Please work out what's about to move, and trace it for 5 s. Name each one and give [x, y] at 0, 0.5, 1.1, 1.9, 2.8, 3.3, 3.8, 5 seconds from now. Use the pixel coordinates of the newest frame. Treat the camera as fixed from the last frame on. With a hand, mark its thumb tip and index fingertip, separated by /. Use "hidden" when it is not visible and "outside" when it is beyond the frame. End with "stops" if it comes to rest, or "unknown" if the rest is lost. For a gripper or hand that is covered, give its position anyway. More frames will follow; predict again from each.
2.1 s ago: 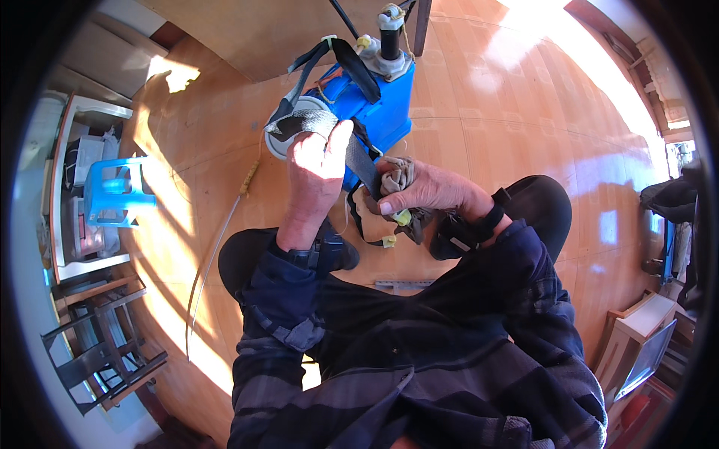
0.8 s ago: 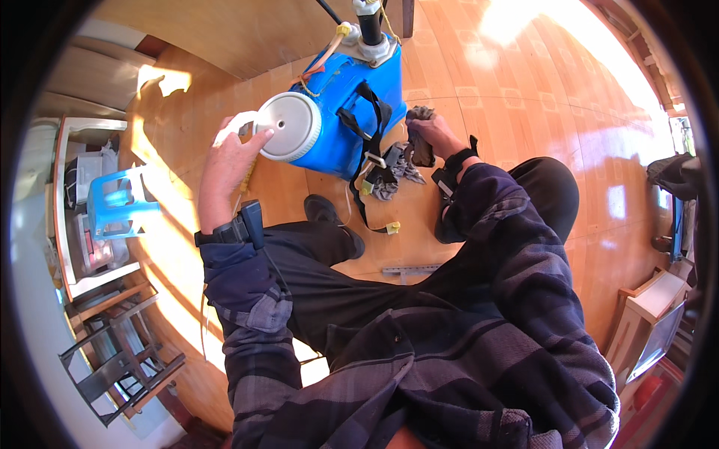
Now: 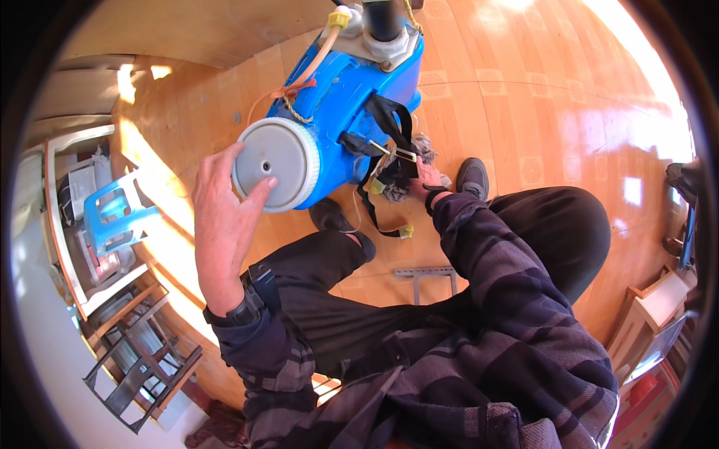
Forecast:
gray-brown wiping cloth: [461, 122] [471, 117] [411, 98] [406, 76] [377, 80] [353, 198] [385, 203] [441, 40]
crumpled patterned rag: [409, 171] [446, 158] [440, 173] stops
left hand: [267, 184]/[237, 149] [291, 198]/[244, 145] [316, 177]/[251, 133] [322, 200]/[251, 133] [288, 159]/[262, 134] [290, 156]/[268, 132] [329, 155]/[289, 112] [336, 165]/[301, 117]
right hand: [409, 178]/[410, 164] [465, 114]/[469, 116] [395, 112]/[406, 85] [395, 71]/[399, 54] [377, 98]/[371, 74] [360, 204]/[349, 193] [373, 190]/[368, 179] [450, 39]/[449, 28]

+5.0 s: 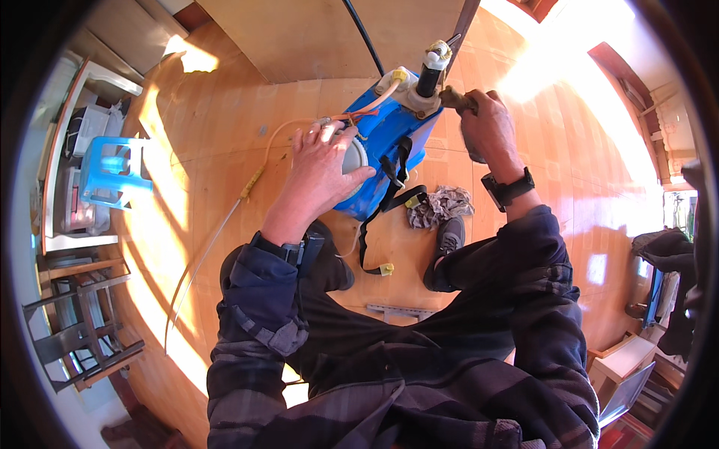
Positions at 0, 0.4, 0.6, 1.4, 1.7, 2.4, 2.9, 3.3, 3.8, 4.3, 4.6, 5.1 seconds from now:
blue backpack sprayer: [382, 140] [383, 145] [384, 144] [358, 133] [360, 133] [360, 128] [356, 133] [351, 134] [352, 150] [355, 147] [355, 146] [347, 147]
gray-brown wiping cloth: [458, 107] [395, 146] [439, 131] [406, 100] [407, 121] [412, 140] [383, 164] [375, 207] [358, 42] [406, 104] [386, 120] [381, 143]
left hand: [366, 172]/[351, 129] [367, 176]/[350, 123] [368, 179]/[343, 123] [313, 133]/[290, 96] [313, 134]/[292, 97] [314, 136]/[293, 98] [321, 133]/[297, 97] [332, 131]/[307, 93] [335, 137]/[314, 99] [336, 134]/[310, 98] [334, 134]/[312, 96] [336, 132]/[315, 94]
right hand: [464, 107]/[466, 100] [416, 146]/[407, 129] [447, 124]/[449, 112] [408, 99]/[420, 82] [394, 141]/[405, 124] [415, 134]/[411, 135] [366, 189]/[376, 172] [364, 197]/[364, 199] [379, 8]/[365, 29] [395, 70]/[390, 78] [358, 115]/[372, 110] [344, 136]/[338, 122]

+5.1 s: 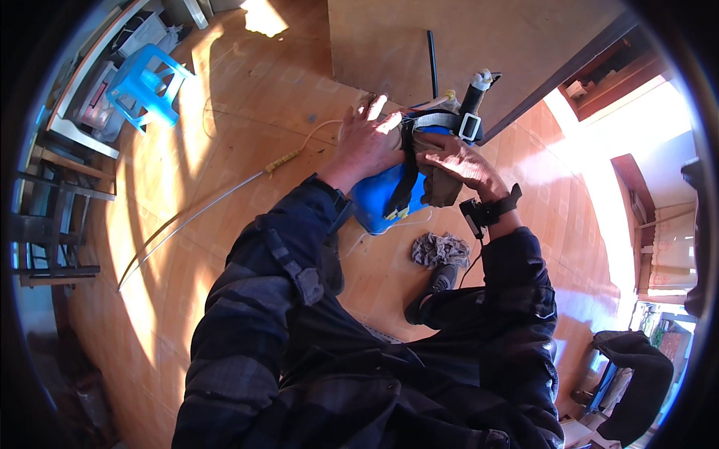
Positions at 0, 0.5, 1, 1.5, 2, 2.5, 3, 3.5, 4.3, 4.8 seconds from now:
blue backpack sprayer: [404, 168] [409, 167] [414, 169] [431, 177] [424, 175] [416, 173] [415, 172] [417, 177] [431, 164] [421, 173]
gray-brown wiping cloth: [440, 177] [449, 185] [497, 225] [457, 201] [459, 200] [458, 205] [516, 202] [584, 293] [448, 214] [429, 220]
left hand: [400, 152]/[398, 111] [396, 143]/[399, 132] [380, 117]/[380, 109] [399, 157]/[408, 139] [398, 122]/[407, 112] [321, 136]/[317, 130] [338, 118]/[331, 108] [382, 130]/[374, 121] [423, 217]/[429, 160] [405, 190]/[408, 146]
right hand: [417, 158]/[410, 144] [433, 172]/[422, 162] [487, 211]/[490, 213] [452, 181]/[451, 188] [460, 187]/[458, 186] [457, 186]/[456, 185] [529, 180]/[523, 182] [599, 272]/[590, 266] [472, 200]/[464, 199] [447, 206]/[436, 204]

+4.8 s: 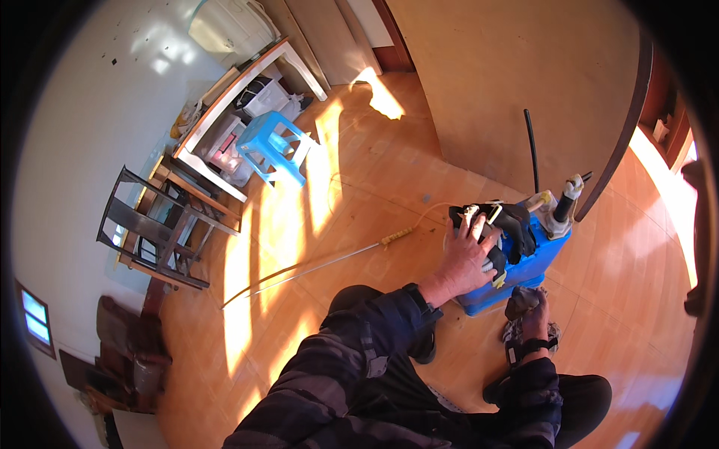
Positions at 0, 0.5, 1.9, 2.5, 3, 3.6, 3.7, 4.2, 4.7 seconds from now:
blue backpack sprayer: [511, 256] [504, 244] [506, 241] [504, 237] [502, 240] stops
gray-brown wiping cloth: [521, 302] [532, 290] [497, 288] [513, 267] [516, 229] [494, 243] [493, 259] [519, 284] [472, 296]
left hand: [493, 272]/[497, 230] [476, 241]/[477, 198] [465, 237]/[470, 196] [472, 236]/[468, 197] [477, 222]/[466, 196] stops
right hand: [539, 288]/[530, 286] [543, 284]/[543, 276] [491, 292]/[503, 282] [501, 270]/[516, 263] [506, 243]/[515, 230] [480, 260]/[491, 247] [480, 271]/[490, 261] [509, 287]/[515, 283] [468, 299]/[476, 292]

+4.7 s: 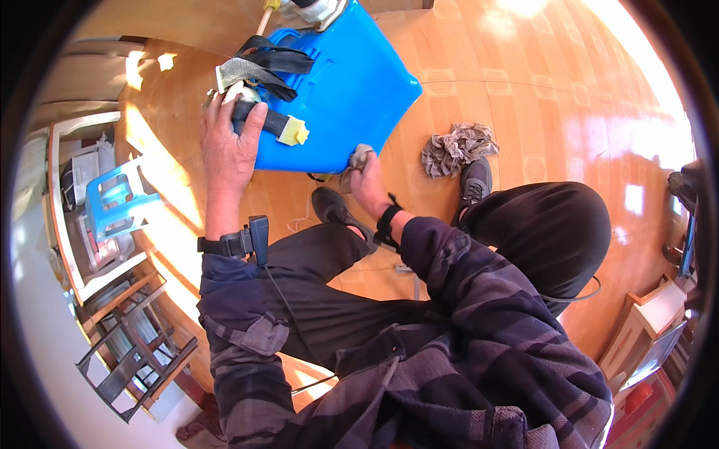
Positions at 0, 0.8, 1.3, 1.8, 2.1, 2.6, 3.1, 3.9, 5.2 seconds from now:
blue backpack sprayer: [328, 95] [323, 95] [318, 102] [315, 103] [318, 103] [330, 97] [334, 94] [318, 100] [340, 111]
gray-brown wiping cloth: [357, 161] [340, 185] [277, 164] [370, 183] [372, 188] [404, 126] [415, 110] [370, 141] [415, 104]
left hand: [266, 106]/[241, 89] [268, 105]/[243, 85] [258, 112]/[243, 84] [268, 113]/[249, 84] [262, 114]/[246, 87] [249, 110]/[237, 88] [249, 110]/[237, 89] [278, 111]/[258, 82] [260, 116]/[245, 114]
right hand: [356, 167]/[357, 154] [330, 171]/[340, 164] [271, 185]/[277, 167] [366, 178]/[368, 168] [374, 165]/[373, 163] [398, 129]/[396, 118] [415, 104]/[413, 99] [363, 127]/[367, 123] [407, 93]/[412, 73]

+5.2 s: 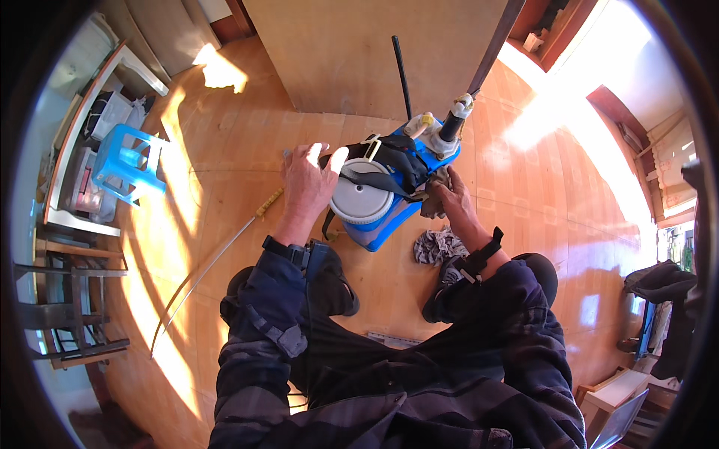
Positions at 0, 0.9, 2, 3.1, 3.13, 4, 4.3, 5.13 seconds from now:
blue backpack sprayer: [391, 180] [423, 182] [421, 181] [420, 178] [420, 179] [431, 181] [427, 180] [394, 183]
gray-brown wiping cloth: [436, 193] [462, 158] [394, 188] [426, 210] [424, 213] [426, 188] [423, 189] [472, 178]
left hand: [344, 156]/[328, 151] [407, 217]/[389, 197] [384, 164]/[371, 177] [372, 143]/[366, 143] [374, 139]/[369, 138] [428, 141]/[419, 145] [422, 144]/[417, 145] [372, 145]/[374, 143]
right hand: [435, 184]/[439, 173] [460, 166]/[457, 157] [406, 199]/[399, 186] [423, 202]/[435, 192] [420, 208]/[433, 196] [394, 231]/[400, 214] [393, 233]/[398, 216] [456, 222]/[464, 185]

